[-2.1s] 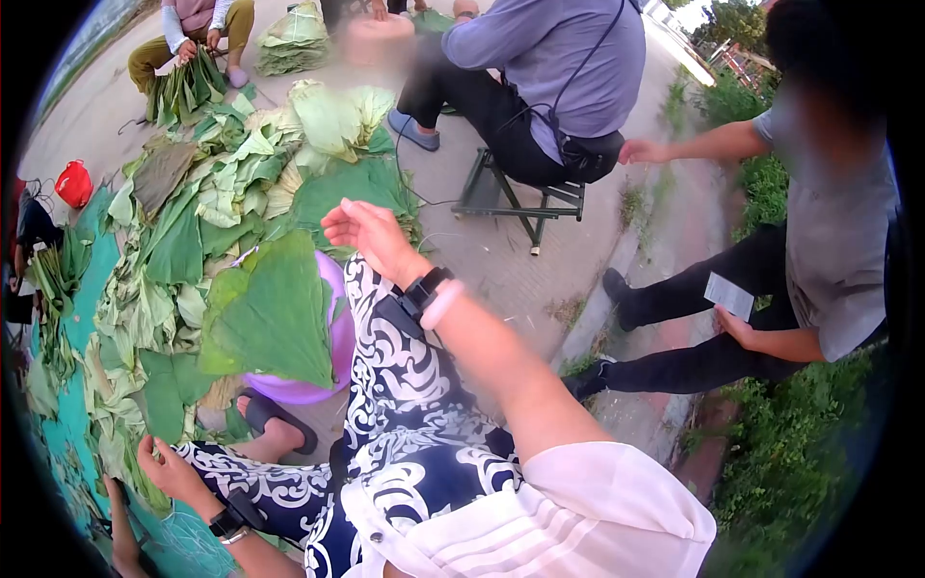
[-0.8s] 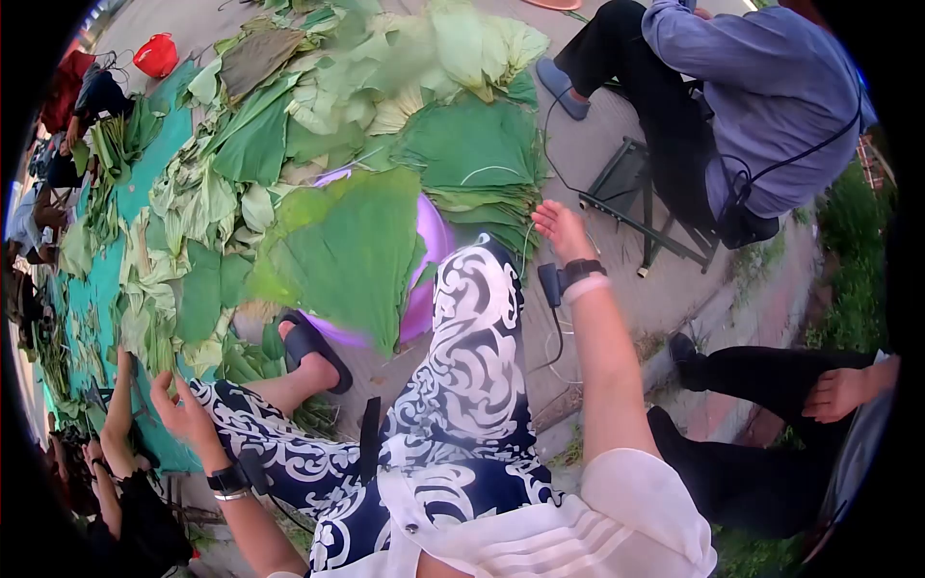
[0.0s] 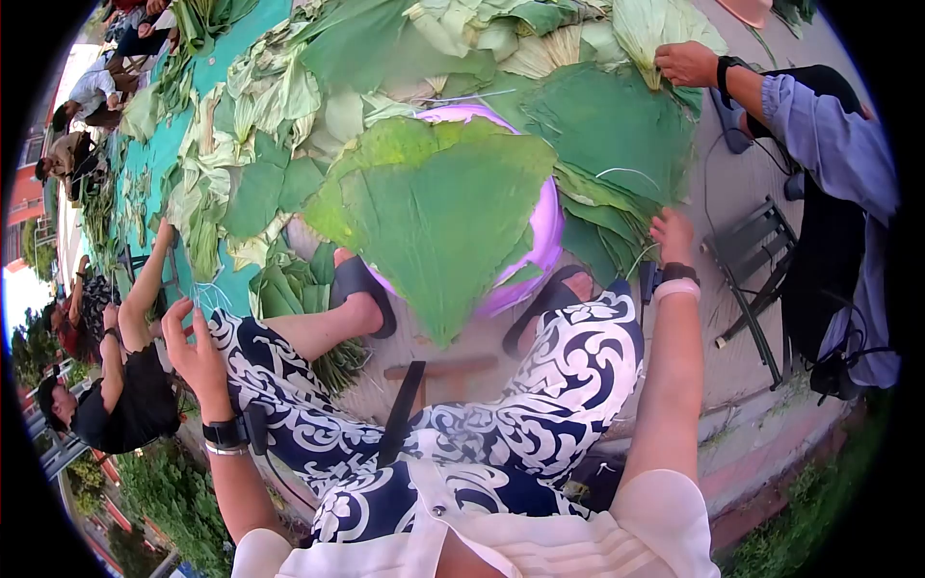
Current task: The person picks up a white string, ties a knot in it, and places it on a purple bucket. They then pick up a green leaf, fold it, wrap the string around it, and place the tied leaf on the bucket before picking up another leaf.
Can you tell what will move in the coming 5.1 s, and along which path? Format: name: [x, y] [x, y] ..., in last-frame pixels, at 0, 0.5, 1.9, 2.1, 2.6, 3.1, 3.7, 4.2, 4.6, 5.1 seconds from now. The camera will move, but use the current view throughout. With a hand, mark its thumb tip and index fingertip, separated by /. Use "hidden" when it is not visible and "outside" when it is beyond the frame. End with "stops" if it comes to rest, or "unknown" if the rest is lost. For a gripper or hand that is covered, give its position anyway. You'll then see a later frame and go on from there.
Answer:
dark green folded lotus leaf: [604, 127] [604, 127] [603, 123] [605, 118] [625, 85] [595, 10] [265, 262] [272, 275] [257, 288] [262, 304]
left hand: [195, 313]/[189, 303] [195, 313]/[190, 305] [194, 311]/[191, 304] [193, 313]/[190, 305] [190, 319]/[185, 310] [282, 347]/[312, 313] [275, 332]/[278, 301] [272, 341]/[269, 310] [258, 346]/[259, 317] [286, 367]/[284, 331]
right hand: [664, 209]/[664, 207] [664, 208]/[664, 204] [653, 194]/[656, 192] [655, 181]/[656, 181] [692, 123]/[688, 122] [756, 210]/[735, 168] [452, 329]/[460, 312] [442, 328]/[440, 324] [446, 328]/[435, 320] [446, 319]/[443, 312]

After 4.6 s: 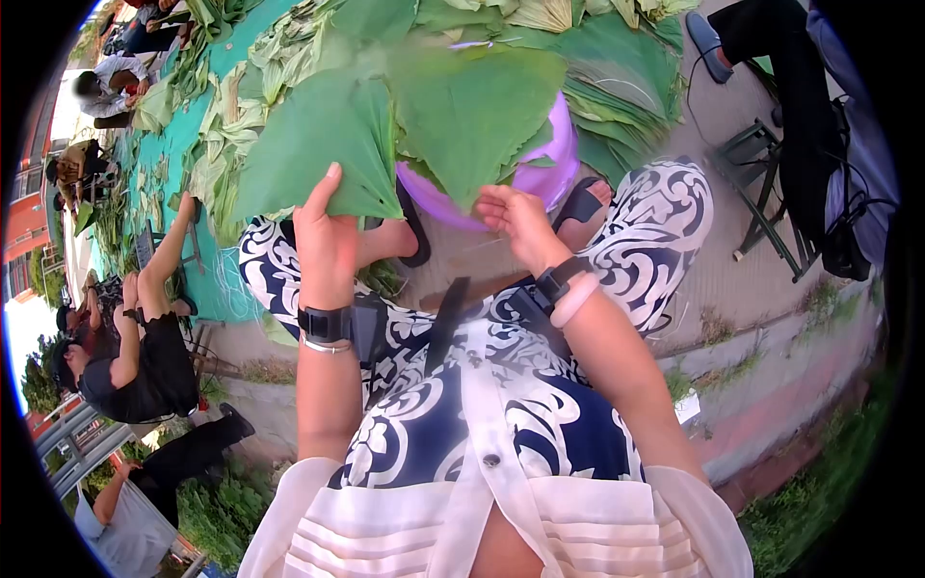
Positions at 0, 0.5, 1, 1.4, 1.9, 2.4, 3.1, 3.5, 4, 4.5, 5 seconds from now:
dark green folded lotus leaf: [325, 144] [334, 145] [455, 114] [455, 119] [452, 118] [442, 117] [435, 124] stops
left hand: [332, 168]/[331, 153] [364, 170]/[360, 153] [458, 179]/[461, 174] [460, 197]/[463, 199] [460, 207]/[460, 206] [427, 194]/[426, 188] [218, 226]/[186, 222] [219, 218]/[196, 217] [215, 224]/[197, 223] stops
right hand: [495, 189]/[483, 189] [494, 182]/[489, 184] [513, 175]/[495, 190] [494, 187]/[488, 193] [491, 188]/[486, 194] [474, 190]/[471, 193] [458, 196]/[455, 203] [450, 199]/[448, 208] [442, 205]/[441, 212] stops

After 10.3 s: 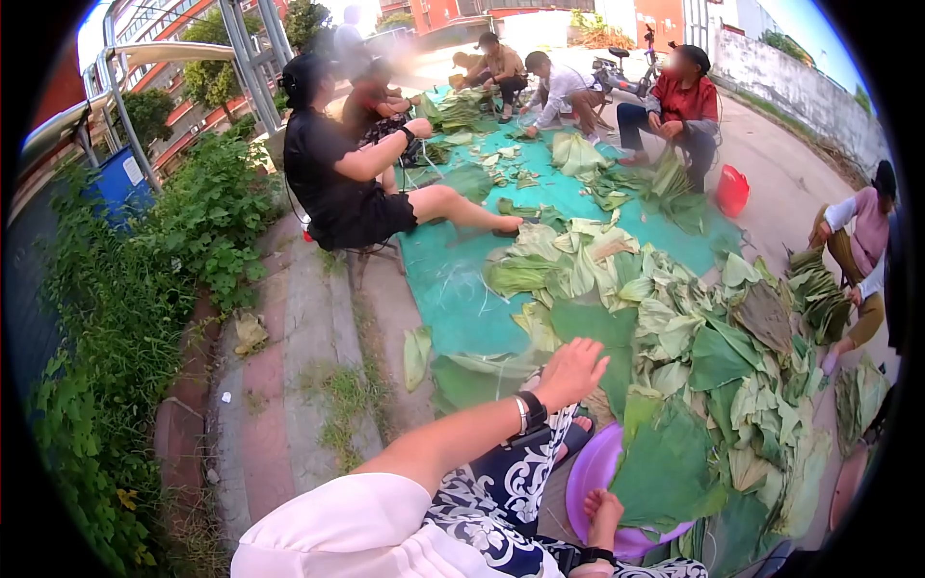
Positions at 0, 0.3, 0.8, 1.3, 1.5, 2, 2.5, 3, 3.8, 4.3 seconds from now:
left hand: [606, 361]/[597, 354] [605, 361]/[599, 352] [606, 361]/[598, 354] [607, 362]/[598, 354] [607, 362]/[598, 354] [607, 362]/[600, 353] [602, 367]/[598, 343] [606, 360]/[602, 335] [607, 361]/[604, 339] [610, 361]/[604, 342]

